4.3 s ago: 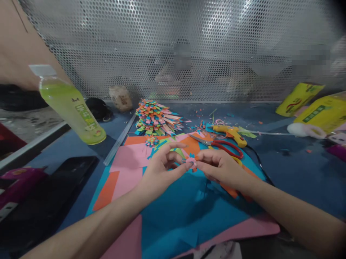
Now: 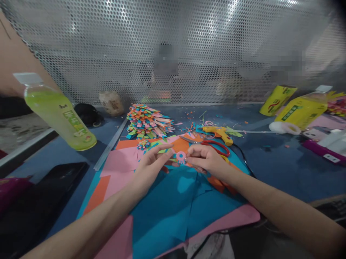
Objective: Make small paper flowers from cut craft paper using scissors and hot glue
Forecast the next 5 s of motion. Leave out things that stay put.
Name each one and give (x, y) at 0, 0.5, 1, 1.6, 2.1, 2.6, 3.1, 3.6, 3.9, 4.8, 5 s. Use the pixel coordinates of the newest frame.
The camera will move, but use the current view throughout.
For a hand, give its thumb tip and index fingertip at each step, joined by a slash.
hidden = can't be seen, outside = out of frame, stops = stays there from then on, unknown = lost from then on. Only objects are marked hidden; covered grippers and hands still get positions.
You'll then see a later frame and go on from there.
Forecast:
left hand: (175, 152)/(174, 146) (178, 158)/(173, 147) (177, 157)/(171, 146) (178, 158)/(173, 148) (172, 151)/(172, 147) (181, 162)/(175, 150) (180, 163)/(174, 150) (180, 161)/(174, 148) (177, 159)/(172, 146) (175, 170)/(175, 141) (171, 166)/(173, 141)
right hand: (185, 160)/(189, 161) (183, 161)/(186, 163) (185, 160)/(189, 171) (185, 157)/(193, 168) (183, 161)/(191, 171) (183, 162)/(189, 170) (183, 161)/(187, 165) (183, 159)/(187, 165) (182, 160)/(184, 163) (186, 155)/(189, 160) (186, 157)/(189, 161)

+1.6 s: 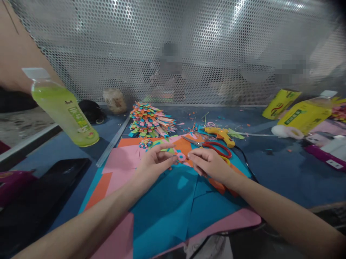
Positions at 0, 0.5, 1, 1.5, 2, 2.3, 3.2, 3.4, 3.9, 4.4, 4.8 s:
small pink and blue paper flower: (181, 157) (182, 158) (183, 159) (183, 159) (184, 157) (180, 154) (185, 153) (184, 153) (185, 153) (182, 166) (181, 166)
left hand: (180, 157)/(175, 147) (175, 150)/(174, 146) (183, 161)/(177, 149) (183, 162)/(177, 149) (182, 160)/(177, 147) (179, 158)/(174, 145) (176, 169)/(177, 140) (173, 165)/(176, 140) (174, 168)/(174, 143) (134, 133)/(136, 124) unknown
right hand: (188, 156)/(194, 168) (185, 160)/(193, 170) (185, 161)/(191, 169) (185, 161)/(189, 165) (185, 159)/(189, 164) (184, 159)/(185, 162) (188, 155)/(191, 159) (188, 156)/(191, 161) (190, 156)/(193, 160) (188, 167)/(186, 167) (188, 166)/(185, 166)

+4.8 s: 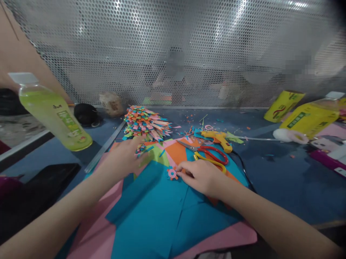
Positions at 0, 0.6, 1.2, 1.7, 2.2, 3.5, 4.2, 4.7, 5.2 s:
small pink and blue paper flower: (172, 174) (173, 169) (174, 169) (174, 170) (179, 157) stops
right hand: (180, 174)/(178, 174) (181, 169)/(178, 170) (181, 170)/(179, 172) (182, 171)/(180, 174) (185, 159)/(184, 163) (180, 177)/(174, 161) (177, 193)/(171, 168) (182, 178)/(174, 164) (209, 159)/(207, 154)

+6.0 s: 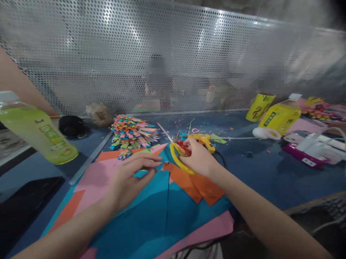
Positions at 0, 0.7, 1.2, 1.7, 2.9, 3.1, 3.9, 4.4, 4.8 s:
scissors with red and yellow handles: (176, 147) (177, 143) (167, 146) (171, 151) (162, 169) (165, 170) stops
long blue paper piece: (174, 164) (167, 161) (159, 159) (83, 134) (98, 134) (108, 138) (107, 137) (87, 126) (89, 125)
left hand: (153, 168)/(158, 170) (156, 193)/(164, 185) (164, 173)/(157, 180) (120, 145)/(120, 154) (114, 146)/(115, 151) (117, 147)/(118, 152) (119, 148)/(119, 152) stops
right hand: (177, 156)/(183, 148) (170, 153)/(181, 145) (169, 163)/(179, 148) (172, 157)/(177, 152) (168, 177)/(173, 170) (170, 179)/(174, 172) stops

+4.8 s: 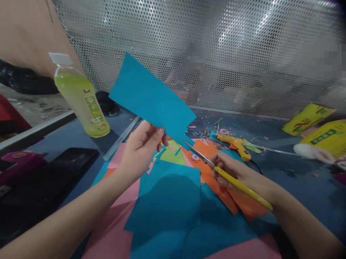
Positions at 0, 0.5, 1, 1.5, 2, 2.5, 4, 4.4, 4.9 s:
long blue paper piece: (151, 97) (153, 99) (152, 98) (152, 98) (153, 99) (156, 103) (162, 109) (165, 111) (165, 113)
left hand: (166, 130)/(165, 134) (167, 130)/(165, 135) (165, 130)/(164, 134) (166, 129)/(166, 132) (165, 129)/(165, 132) (168, 131)/(167, 135) (173, 136)/(170, 143) (174, 138)/(172, 144) (175, 139)/(173, 144)
right hand: (214, 177)/(213, 170) (213, 176)/(214, 170) (213, 178)/(216, 171) (213, 177)/(218, 170) (212, 176)/(218, 169) (212, 176)/(217, 170) (211, 175)/(222, 171) stops

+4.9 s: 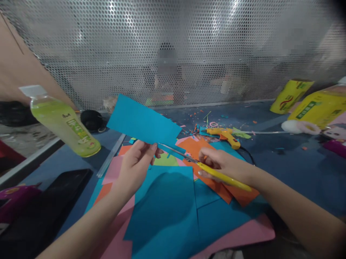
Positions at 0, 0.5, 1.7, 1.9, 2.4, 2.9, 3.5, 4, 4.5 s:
scissors with red and yellow handles: (201, 165) (199, 165) (198, 165) (198, 165) (198, 164) (202, 158) (202, 157) stops
long blue paper piece: (143, 123) (144, 123) (150, 127) (151, 127) (149, 131) (137, 119) (152, 129) stops
left hand: (158, 146)/(158, 151) (158, 146)/(157, 152) (161, 147)/(157, 157) (161, 147)/(159, 156) (146, 137)/(136, 147) (143, 135)/(138, 140) (157, 146)/(155, 155) (159, 146)/(154, 147) (158, 146)/(154, 148)
right hand: (196, 174)/(208, 167) (196, 174)/(207, 167) (195, 175)/(203, 169) (195, 173)/(203, 169) (194, 171)/(206, 166) (196, 163)/(204, 160) (196, 162)/(201, 158) (197, 162)/(205, 159) (196, 161)/(205, 159)

